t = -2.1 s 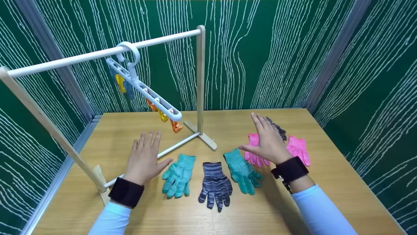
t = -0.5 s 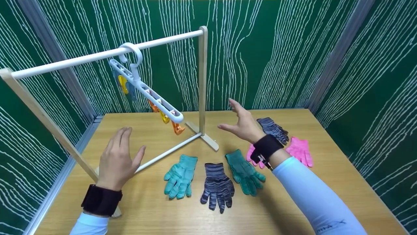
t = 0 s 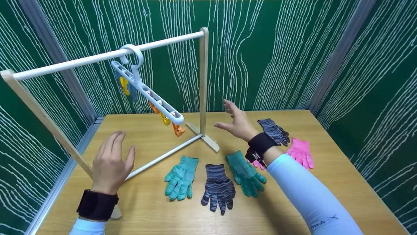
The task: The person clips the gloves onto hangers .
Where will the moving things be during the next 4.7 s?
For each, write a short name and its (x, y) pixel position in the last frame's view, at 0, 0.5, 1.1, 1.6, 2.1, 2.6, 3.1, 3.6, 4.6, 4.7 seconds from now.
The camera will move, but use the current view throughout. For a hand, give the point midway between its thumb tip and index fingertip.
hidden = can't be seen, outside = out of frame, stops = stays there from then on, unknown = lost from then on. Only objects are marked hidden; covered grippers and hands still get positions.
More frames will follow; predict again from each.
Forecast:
wooden rack with white rails: (114, 54) (114, 54) (114, 54) (114, 54) (114, 54) (114, 54) (114, 55) (114, 54) (122, 54) (125, 53)
left hand: (137, 138) (124, 139) (104, 141) (85, 142) (80, 141) (80, 142) (84, 142) (84, 143) (91, 141) (93, 140)
right hand: (228, 110) (224, 109) (220, 106) (216, 102) (214, 100) (212, 98) (207, 104) (209, 105) (212, 102) (214, 102)

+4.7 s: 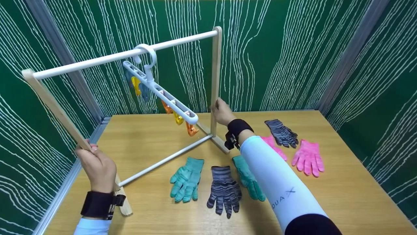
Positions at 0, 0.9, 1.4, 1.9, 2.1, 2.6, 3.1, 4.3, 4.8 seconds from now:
wooden rack with white rails: (130, 54) (152, 48) (164, 46) (174, 44) (178, 44) (187, 42) (196, 40) (213, 42) (218, 44)
pale blue hanger with colored clips: (154, 87) (174, 82) (185, 80) (192, 78) (195, 78) (203, 77) (210, 77) (224, 81) (226, 84)
left hand: (100, 142) (119, 129) (130, 124) (138, 118) (141, 116) (148, 112) (156, 108) (169, 106) (172, 107)
right hand: (220, 103) (236, 102) (246, 103) (254, 103) (257, 105) (265, 106) (274, 111) (290, 116) (294, 121)

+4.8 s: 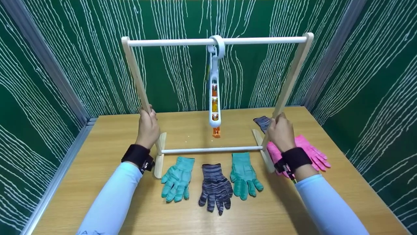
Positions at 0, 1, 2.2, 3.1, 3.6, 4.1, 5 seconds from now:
left hand: (161, 106) (162, 109) (157, 104) (155, 100) (166, 104) (178, 112) (184, 121)

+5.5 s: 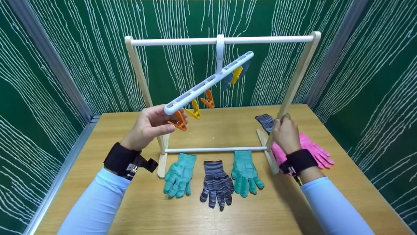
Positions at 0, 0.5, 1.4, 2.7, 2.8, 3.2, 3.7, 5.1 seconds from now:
left hand: (188, 118) (188, 116) (191, 121) (191, 121) (191, 120) (191, 121) (193, 123) (195, 125)
right hand: (285, 118) (286, 118) (287, 118) (283, 133) (281, 136) (271, 146) (261, 153) (254, 162)

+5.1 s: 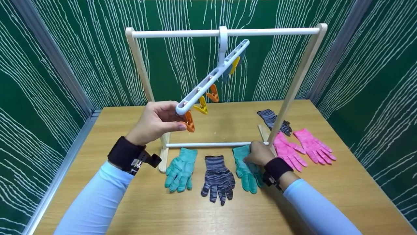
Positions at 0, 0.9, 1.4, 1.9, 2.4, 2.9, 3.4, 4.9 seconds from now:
teal glove: (248, 168) (247, 168) (246, 168) (249, 168) (249, 164) (246, 161) (242, 157) (227, 156)
left hand: (198, 120) (198, 118) (200, 118) (201, 115) (206, 117) (209, 118) (209, 118) (213, 118)
right hand: (255, 157) (256, 157) (257, 157) (260, 154) (260, 149) (255, 146) (251, 144) (235, 143)

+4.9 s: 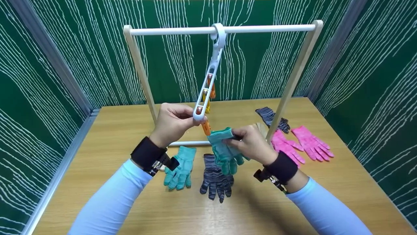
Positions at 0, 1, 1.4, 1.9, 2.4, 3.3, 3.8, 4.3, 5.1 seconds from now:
left hand: (212, 116) (215, 116) (215, 117) (216, 116) (216, 116) (217, 119) (218, 121) (219, 121) (215, 104)
right hand: (234, 140) (227, 138) (225, 137) (226, 135) (223, 136) (224, 136) (226, 141) (230, 146) (228, 146)

